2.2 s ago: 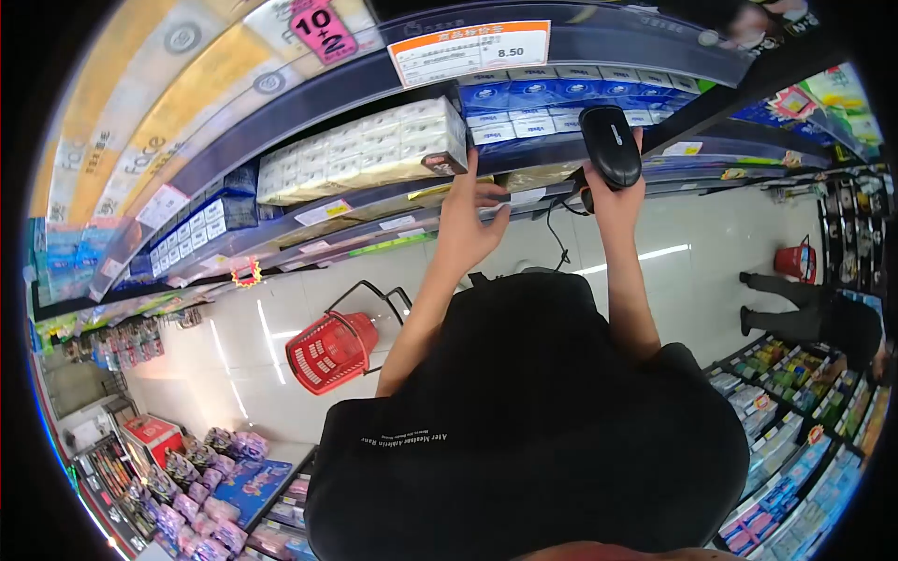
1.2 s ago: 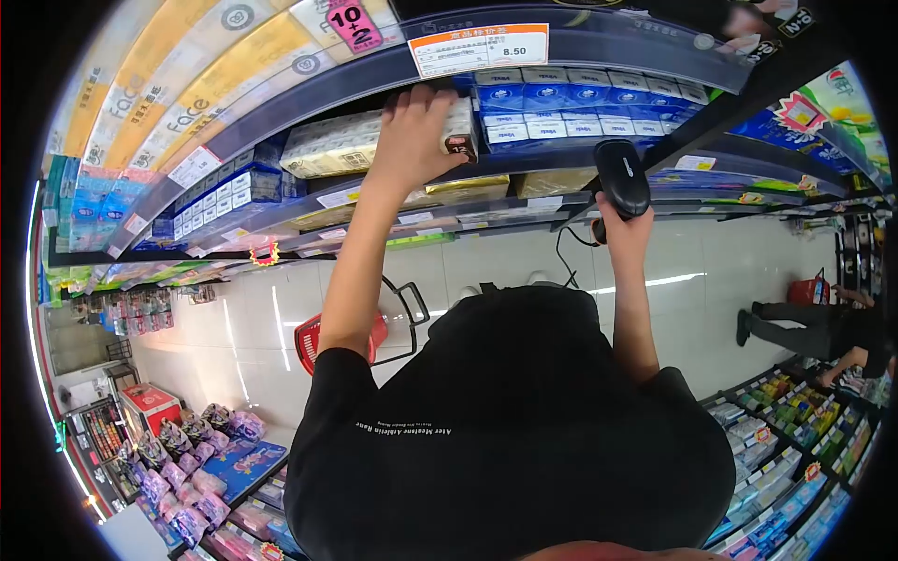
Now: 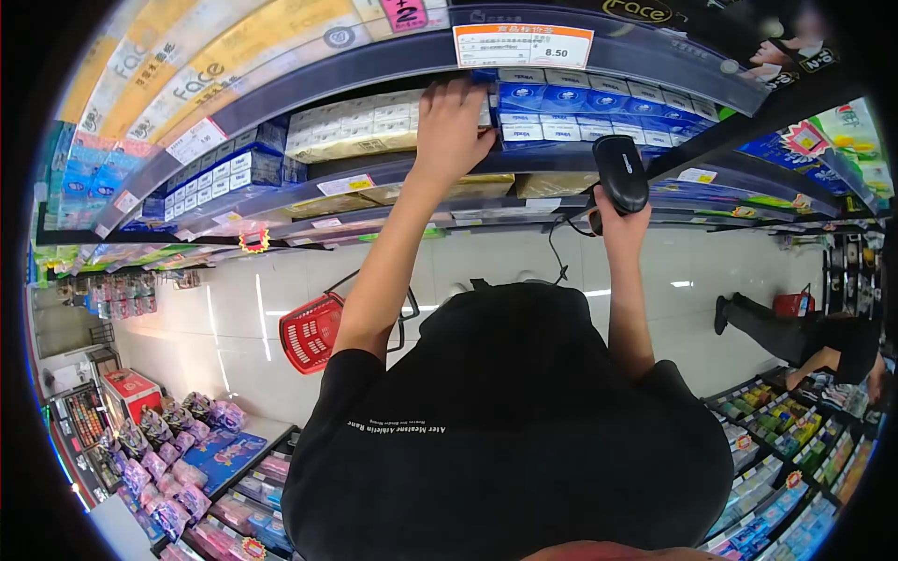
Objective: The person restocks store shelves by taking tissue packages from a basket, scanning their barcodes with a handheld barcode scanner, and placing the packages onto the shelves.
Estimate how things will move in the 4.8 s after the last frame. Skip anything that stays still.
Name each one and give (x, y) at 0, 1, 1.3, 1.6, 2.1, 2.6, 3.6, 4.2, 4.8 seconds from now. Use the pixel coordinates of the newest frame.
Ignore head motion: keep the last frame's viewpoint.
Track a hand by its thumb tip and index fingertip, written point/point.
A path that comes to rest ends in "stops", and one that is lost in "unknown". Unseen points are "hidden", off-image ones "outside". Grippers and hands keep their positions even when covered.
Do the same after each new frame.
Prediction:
black handheld barcode scanner: (619, 178) (631, 206) (705, 210) (715, 201) (713, 191) (715, 184) (725, 176) (711, 183) (719, 182)
white and gold tissue multipack: (386, 125) (403, 117) stops
left hand: (488, 127)/(485, 87) (559, 150)/(571, 122) (561, 149)/(570, 127) (533, 152)/(532, 127) (523, 154)/(506, 132) (528, 147)/(511, 129) (566, 154)/(533, 101) (543, 151)/(524, 111) (540, 139)/(532, 98)
right hand: (595, 187)/(615, 166) (610, 223)/(620, 212) (681, 212)/(689, 204) (694, 203)/(706, 185) (700, 199)/(701, 177) (703, 193)/(699, 165) (717, 189)/(711, 157) (702, 200)/(700, 165) (709, 197)/(703, 167)

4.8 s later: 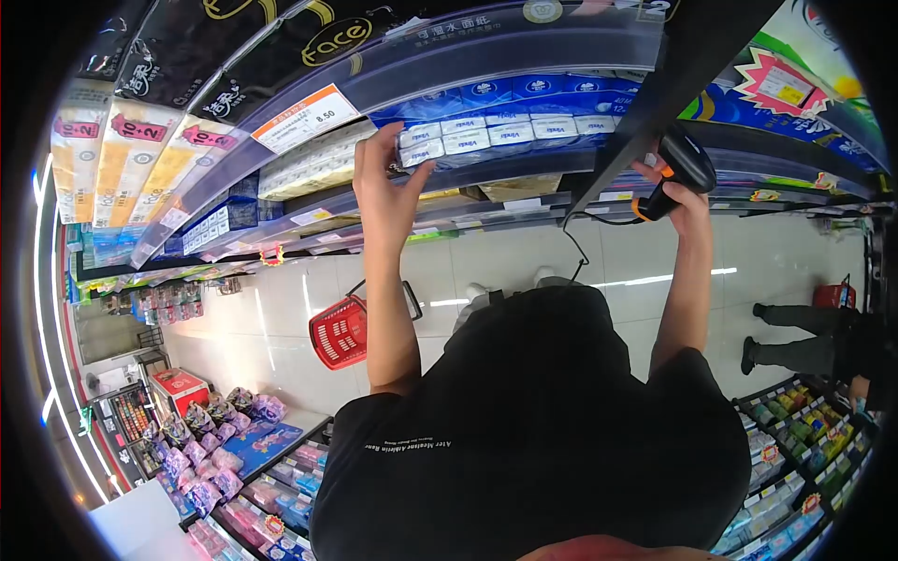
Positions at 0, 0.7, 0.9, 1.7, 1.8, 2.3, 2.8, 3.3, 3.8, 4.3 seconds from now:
black handheld barcode scanner: (682, 168) (691, 159) (694, 157) (691, 148) (688, 143) (686, 139) (686, 132) (680, 139) (711, 211) (503, 213)
blue Vinda tissue multipack: (508, 137) (502, 139) (497, 142) (444, 156) (434, 162) (416, 215) (387, 214) (367, 221) (333, 262) (254, 231)
blue Vinda tissue multipack: (505, 98) (516, 95) (515, 94) (515, 91) (511, 91) (505, 99) (499, 101) (498, 107) (490, 110) (490, 110)
left hand: (429, 163)/(403, 127) (419, 175)/(393, 131) (416, 179)/(379, 133) (340, 205)/(294, 180) (332, 220)/(286, 194) (344, 290)/(265, 289) (299, 292)/(231, 298) (284, 296)/(234, 313) (250, 336)/(225, 336) (233, 298)/(222, 308)
right hand: (668, 189)/(658, 151) (677, 181)/(667, 141) (681, 180)/(668, 136) (679, 166)/(664, 120) (679, 160)/(665, 117) (679, 149)/(665, 106) (681, 138)/(646, 84) (669, 139)/(659, 102) (694, 244)/(683, 204) (494, 239)/(477, 209)

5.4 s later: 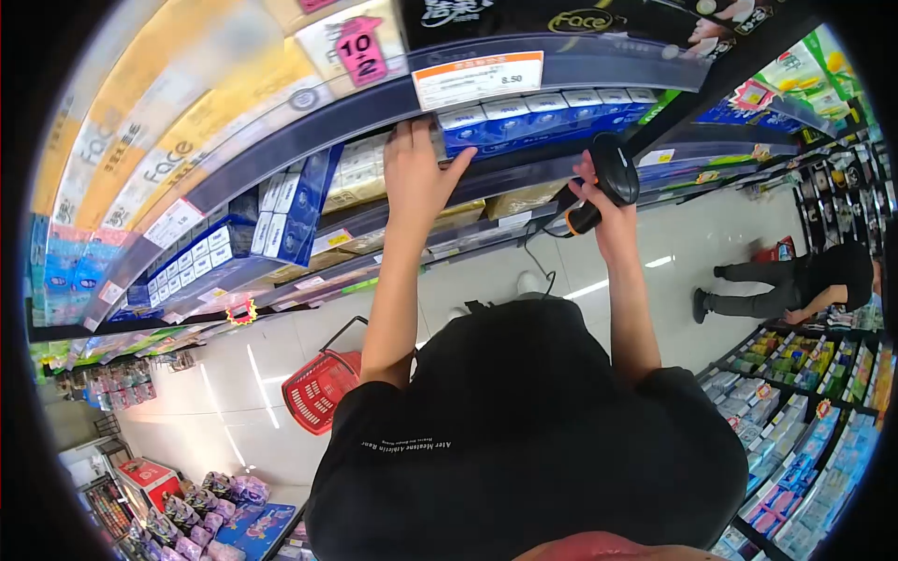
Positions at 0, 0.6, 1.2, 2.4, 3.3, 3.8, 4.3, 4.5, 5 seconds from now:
black handheld barcode scanner: (609, 177) (615, 154) (618, 155) (610, 154) (618, 138) (621, 148) (625, 156) (606, 177) (587, 187)
left hand: (470, 152)/(429, 118) (472, 151)/(434, 126) (404, 74)/(404, 67) (465, 82)/(441, 72) (487, 146)/(442, 115) (472, 144)/(448, 123) (408, 169)/(393, 150) (285, 225)/(257, 215) (281, 244)/(245, 257)
right hand: (585, 187)/(590, 159) (597, 169)/(596, 136) (599, 165)/(592, 129) (588, 178)/(597, 131) (599, 159)/(607, 136) (600, 169)/(607, 152) (605, 182)/(613, 141) (593, 203)/(596, 163) (566, 209)/(569, 197)

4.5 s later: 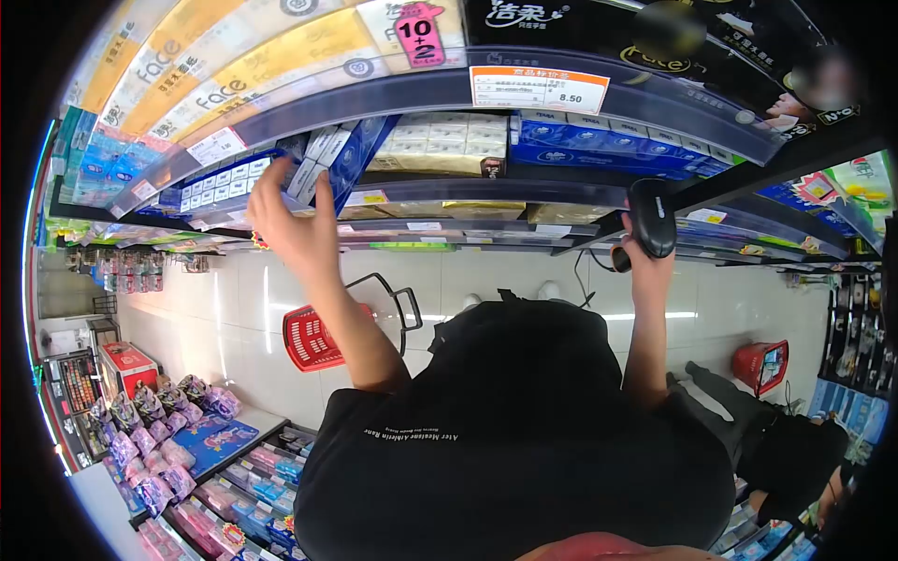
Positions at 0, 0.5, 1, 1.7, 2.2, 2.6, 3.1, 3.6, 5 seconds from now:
black handheld barcode scanner: (650, 220) (626, 225) (548, 283) (617, 257) (674, 220) (667, 231) (664, 192) (661, 199) (753, 209)
blue Vinda tissue multipack: (338, 158) (336, 154) (402, 210) (470, 196) (537, 132) (577, 126) (602, 121) (612, 127) (627, 136)
left hand: (323, 175)/(299, 159) (317, 190)/(280, 192) (302, 291)/(303, 268) (372, 248)/(333, 214) (441, 156)/(404, 117) (479, 97)/(455, 59) (534, 97)/(520, 70) (554, 133)/(509, 71) (547, 128)/(497, 93)
right hand: (628, 241)/(644, 203) (599, 239)/(606, 228) (520, 304)/(523, 259) (582, 270)/(606, 209) (640, 236)/(663, 184) (635, 245)/(654, 198) (629, 205)/(654, 165) (628, 217)/(653, 173) (742, 226)/(740, 185)

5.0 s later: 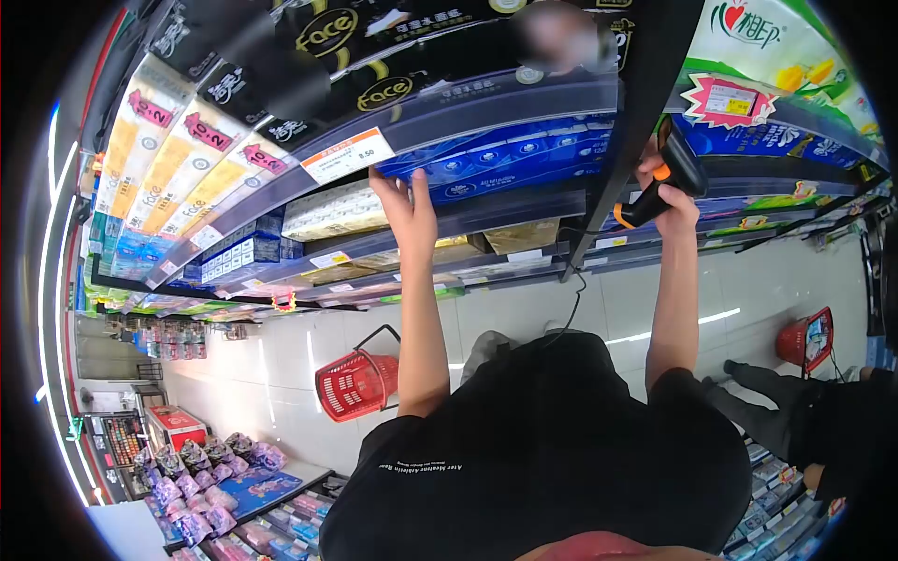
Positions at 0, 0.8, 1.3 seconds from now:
black handheld barcode scanner: (673, 167) (671, 167) (692, 189)
left hand: (419, 171)/(378, 156) (436, 166)/(392, 154) (423, 205)/(371, 193)
right hand: (662, 192)/(651, 147) (655, 189)/(640, 162) (680, 197)/(678, 149)

